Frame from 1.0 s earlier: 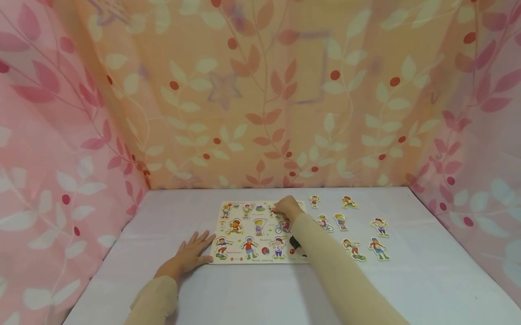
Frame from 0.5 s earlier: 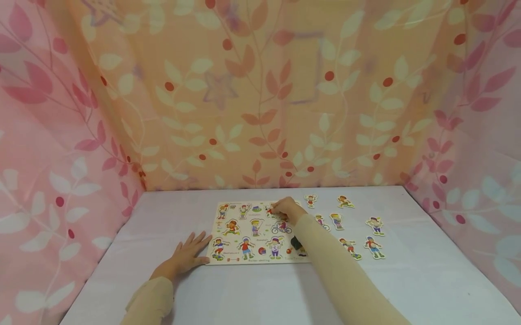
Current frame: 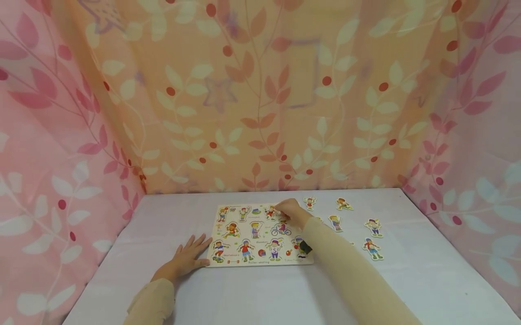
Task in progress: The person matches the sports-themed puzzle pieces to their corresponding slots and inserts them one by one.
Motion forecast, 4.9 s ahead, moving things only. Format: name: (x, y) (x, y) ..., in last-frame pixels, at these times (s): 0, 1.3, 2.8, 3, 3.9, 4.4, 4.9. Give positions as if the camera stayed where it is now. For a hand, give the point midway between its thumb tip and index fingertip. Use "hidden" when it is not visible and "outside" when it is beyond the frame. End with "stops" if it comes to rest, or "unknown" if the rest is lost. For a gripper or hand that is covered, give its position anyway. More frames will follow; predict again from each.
right hand: (275, 208) (325, 197) (320, 200) (317, 200) (309, 203) stops

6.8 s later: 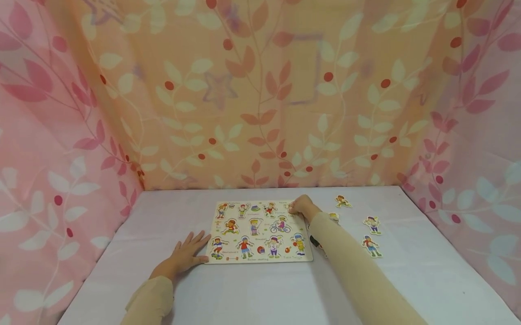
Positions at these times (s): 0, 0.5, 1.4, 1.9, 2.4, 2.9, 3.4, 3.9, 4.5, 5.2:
runner puzzle piece: (342, 201) (342, 201) (342, 201) (342, 201) (342, 201) (342, 201) (342, 202) (344, 200) (339, 201) (323, 205)
right hand: (289, 212) (289, 211) (323, 190) (337, 190) (345, 197) (345, 202) (344, 206) (344, 203) (339, 204) (323, 208)

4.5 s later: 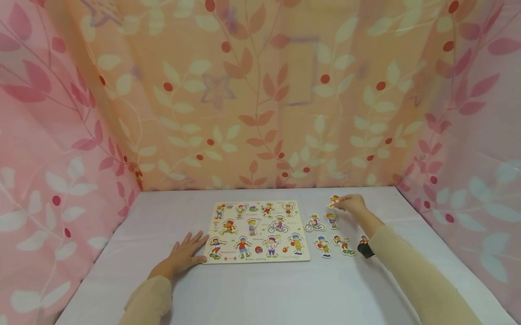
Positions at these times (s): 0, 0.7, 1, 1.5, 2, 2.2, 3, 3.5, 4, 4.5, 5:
runner puzzle piece: (335, 201) (320, 205) (314, 205) (301, 207) (288, 209) (286, 210) (267, 215) (254, 219) (245, 222) (232, 225) (229, 225)
right hand: (335, 204) (320, 208) (315, 209) (300, 210) (289, 212) (286, 212) (266, 217) (252, 222) (243, 226) (232, 227) (227, 230)

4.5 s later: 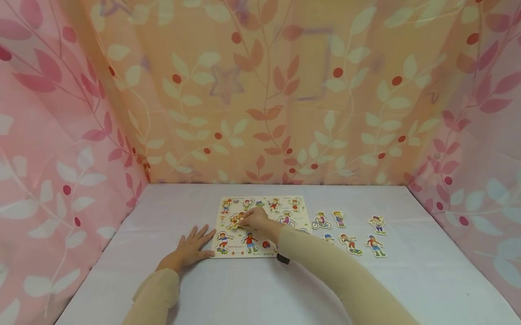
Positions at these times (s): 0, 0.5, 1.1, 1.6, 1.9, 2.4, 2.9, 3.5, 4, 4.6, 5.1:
right hand: (238, 223) (233, 225) (236, 224) (259, 212) (273, 206) (296, 198) (319, 198) (333, 208) (337, 218) stops

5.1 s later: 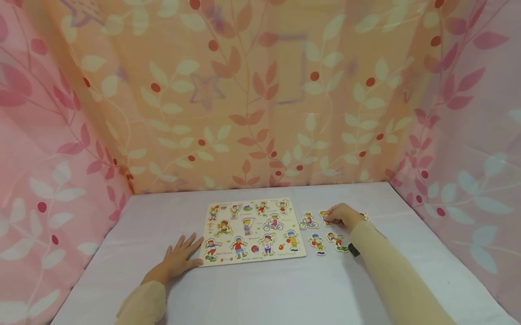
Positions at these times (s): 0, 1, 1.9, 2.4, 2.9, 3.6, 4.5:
blond golfer puzzle piece: (326, 217) (320, 218) (290, 217) (282, 218) (270, 220) (255, 222) (248, 226)
right hand: (325, 219) (318, 219) (287, 218) (279, 217) (267, 219) (252, 222) (251, 222)

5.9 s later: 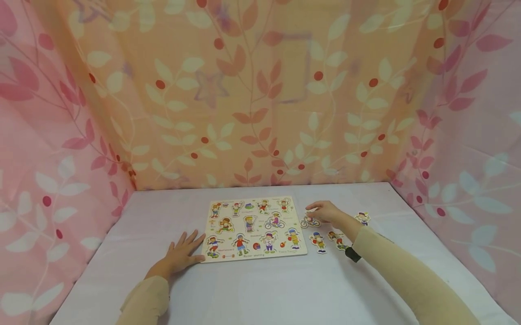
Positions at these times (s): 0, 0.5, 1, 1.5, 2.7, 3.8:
cyclist puzzle piece: (310, 219) (310, 219) (309, 218) (309, 218) (276, 221) (274, 222)
right hand: (306, 213) (308, 220) (308, 222) (308, 222) (278, 223) (278, 221)

